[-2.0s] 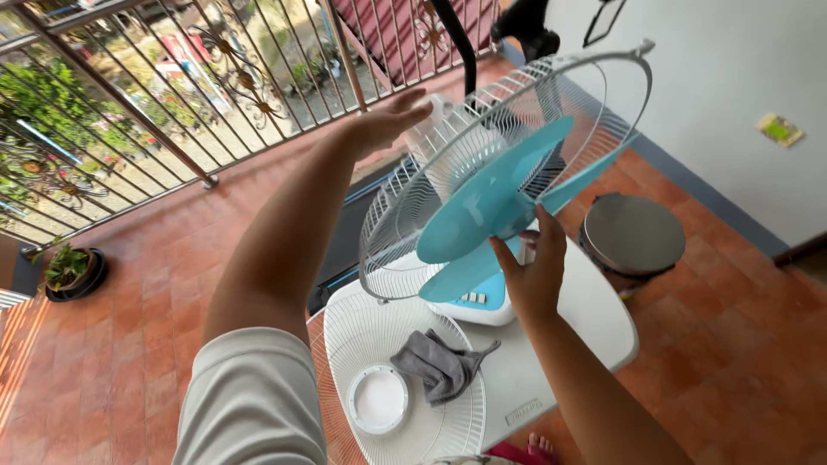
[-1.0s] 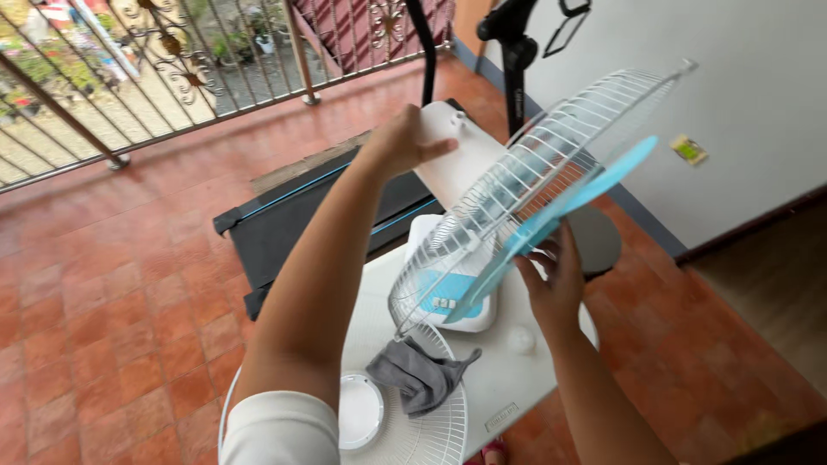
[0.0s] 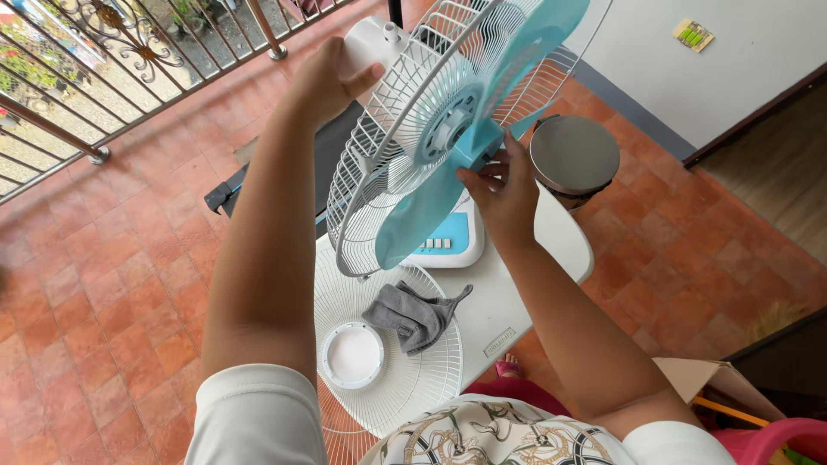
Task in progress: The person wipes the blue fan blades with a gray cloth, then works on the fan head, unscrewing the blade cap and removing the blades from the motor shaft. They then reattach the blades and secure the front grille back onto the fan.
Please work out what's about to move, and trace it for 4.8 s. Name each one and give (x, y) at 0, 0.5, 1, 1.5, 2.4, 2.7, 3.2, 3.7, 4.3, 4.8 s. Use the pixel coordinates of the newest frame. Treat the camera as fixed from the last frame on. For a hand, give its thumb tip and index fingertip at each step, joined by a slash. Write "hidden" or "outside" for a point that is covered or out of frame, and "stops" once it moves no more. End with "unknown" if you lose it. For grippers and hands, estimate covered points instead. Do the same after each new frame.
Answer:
white plastic blade cap: (492, 261) (492, 261) (523, 266) (606, 191) (600, 191) (585, 175) (519, 158) (479, 153) (464, 150) (466, 146)
right hand: (460, 173)/(502, 130) (530, 212)/(542, 193) (522, 276)/(525, 258) (604, 192)/(581, 188) (571, 210)/(580, 182) (549, 192)/(558, 163) (512, 178)/(520, 152) (494, 173)/(510, 152) (484, 176)/(504, 151) (500, 157)/(512, 147)

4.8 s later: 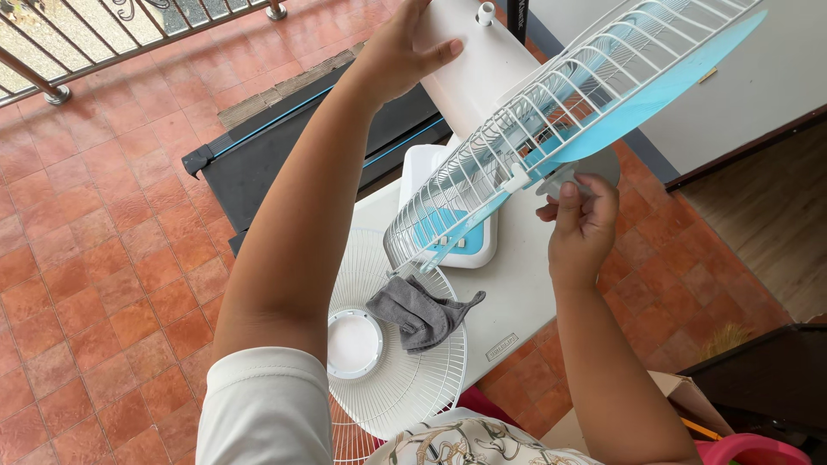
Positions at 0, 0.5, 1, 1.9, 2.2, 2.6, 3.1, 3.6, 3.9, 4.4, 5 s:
blue fan blades: (543, 163) (543, 163) (543, 163) (543, 144) (543, 145) (556, 150) stops
white plastic blade cap: (557, 181) (570, 174) (563, 173) (566, 168) (564, 171) (571, 170) (572, 165) (582, 193) (625, 231) (624, 232) (582, 187)
left hand: (462, 49)/outside (454, 43)/outside (559, 239)/(552, 205) (531, 160)/(560, 167) (528, 159)/(555, 166) (571, 184)/(568, 161) (563, 167)/(571, 161) (560, 194)/(587, 201) (595, 228)/(634, 228) (599, 232)/(627, 227) (571, 207)/(552, 184)
right hand: (565, 187)/(577, 177) (570, 186)/(576, 171) (563, 178)/(576, 165) (559, 183)/(588, 169) (558, 190)/(585, 169) (564, 186)/(594, 161) (561, 186)/(593, 168) (573, 207)/(601, 195) (605, 246)/(687, 237) (608, 251)/(661, 236) (575, 209)/(599, 188)

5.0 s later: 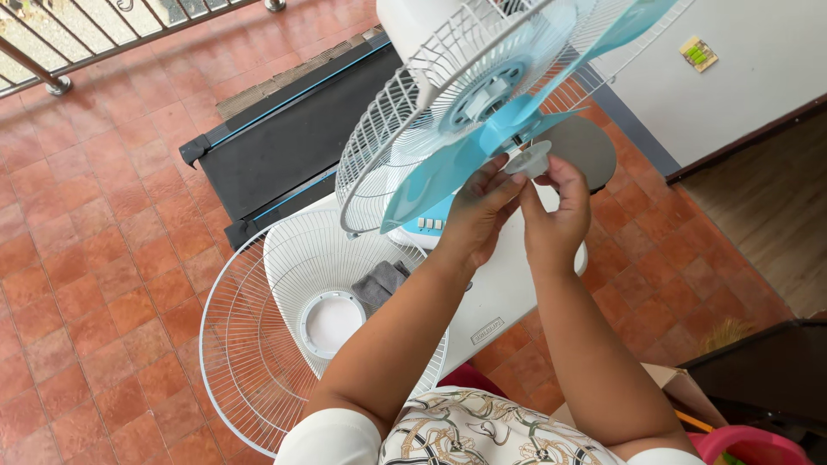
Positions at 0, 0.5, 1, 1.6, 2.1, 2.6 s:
white plastic blade cap: (529, 160) (528, 149) (528, 145) (525, 137) (531, 138) (523, 137)
left hand: (515, 178)/(506, 160) (517, 162)/(532, 166) (516, 160)/(533, 161) (517, 152)/(531, 150) (524, 155)/(532, 155) (515, 156)/(529, 158)
right hand: (519, 181)/(543, 160) (520, 168)/(543, 145) (519, 164)/(543, 143) (519, 159)/(541, 135) (520, 159)/(547, 139) (516, 160)/(536, 138)

